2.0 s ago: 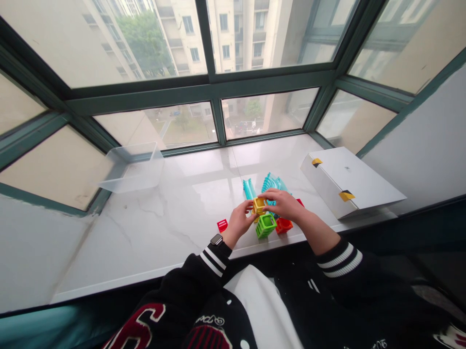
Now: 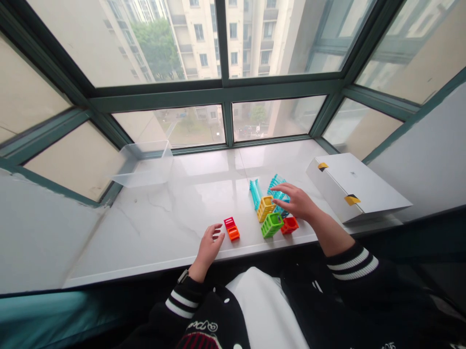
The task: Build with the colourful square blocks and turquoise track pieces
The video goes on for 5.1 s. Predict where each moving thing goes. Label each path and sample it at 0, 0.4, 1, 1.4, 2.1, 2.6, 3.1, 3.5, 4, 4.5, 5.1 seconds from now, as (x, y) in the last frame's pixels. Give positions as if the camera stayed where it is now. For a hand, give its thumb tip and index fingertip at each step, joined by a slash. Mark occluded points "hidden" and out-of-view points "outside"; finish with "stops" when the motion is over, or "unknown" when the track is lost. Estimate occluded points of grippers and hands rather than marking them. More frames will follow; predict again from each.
orange square block: (234, 234) (234, 234) (236, 237) (240, 235) (239, 228) (239, 226) (237, 226) (235, 226) (237, 229) (271, 211) (307, 220)
red square block: (229, 223) (229, 223) (228, 235) (226, 233) (225, 232) (229, 233) stops
left hand: (223, 233)/(223, 226) (228, 240)/(231, 228) (230, 241)/(229, 240) (227, 238)/(225, 240) (229, 237)/(224, 225) (225, 231)/(227, 220) (234, 235)/(231, 220) (232, 233)/(229, 221) (236, 237)/(232, 226) (236, 233)/(235, 222) (231, 238)/(233, 227)
right hand: (274, 200)/(270, 191) (270, 227)/(260, 222) (239, 244)/(234, 231) (243, 241)/(237, 230) (243, 238)/(237, 217) (242, 232)/(242, 215) (242, 232)/(239, 215) (240, 237)/(240, 216) (238, 241)/(238, 214) (264, 222)/(271, 197) (301, 226)/(309, 210)

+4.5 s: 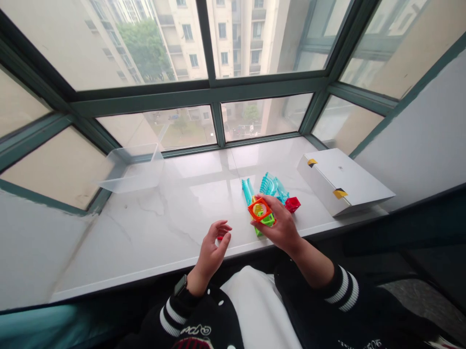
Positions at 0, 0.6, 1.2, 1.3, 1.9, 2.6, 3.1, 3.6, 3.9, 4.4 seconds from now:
orange square block: (259, 209) (298, 215) (287, 216) (286, 217) stops
red square block: (221, 236) (221, 236) (221, 236) (221, 236) (221, 236) (221, 236) (221, 236) (225, 235) (224, 231) (224, 221)
left hand: (228, 233)/(226, 222) (225, 238)/(227, 227) (225, 237)/(226, 227) (225, 237)/(227, 227) (225, 237)/(226, 227) (225, 237)/(226, 227) (225, 237)/(226, 227) (225, 237)/(227, 227) (226, 234)/(224, 224) (225, 227)/(218, 219)
right hand: (253, 221)/(258, 196) (291, 222)/(299, 206) (282, 222)/(288, 209) (281, 222)/(287, 209) (279, 224)/(285, 210) (278, 223)/(282, 211) (278, 223)/(283, 212) (277, 223)/(283, 212) (280, 228)/(290, 209) (292, 220)/(301, 199)

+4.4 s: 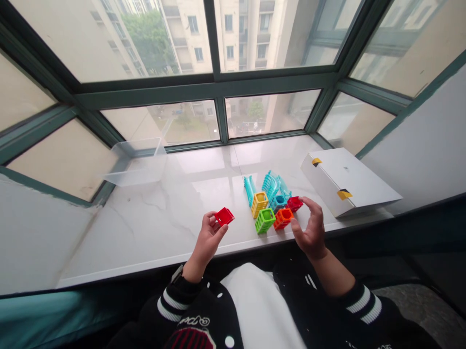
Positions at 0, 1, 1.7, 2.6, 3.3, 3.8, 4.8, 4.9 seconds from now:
red square block: (224, 217) (238, 220) (240, 221) (318, 200) (303, 198) (299, 198) stops
left hand: (226, 224)/(219, 215) (226, 218)/(238, 214) (239, 225)/(243, 217) (219, 239)/(217, 225) (219, 243)/(219, 225) stops
right hand: (293, 219)/(304, 199) (239, 229)/(236, 207) (240, 228)/(237, 206) (307, 205)/(318, 190) (295, 202)/(304, 191) (293, 201)/(301, 190) (289, 204)/(296, 195) (289, 204)/(296, 196)

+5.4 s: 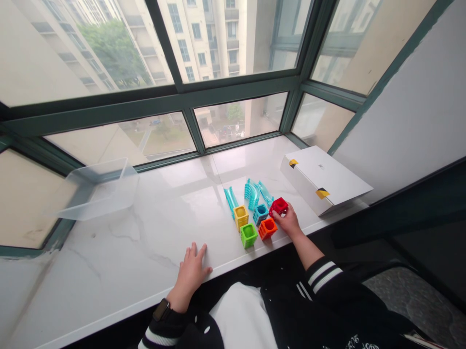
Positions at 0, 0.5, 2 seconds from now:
right hand: (273, 211)/(279, 203) (273, 212)/(278, 203) (285, 213)/(286, 197)

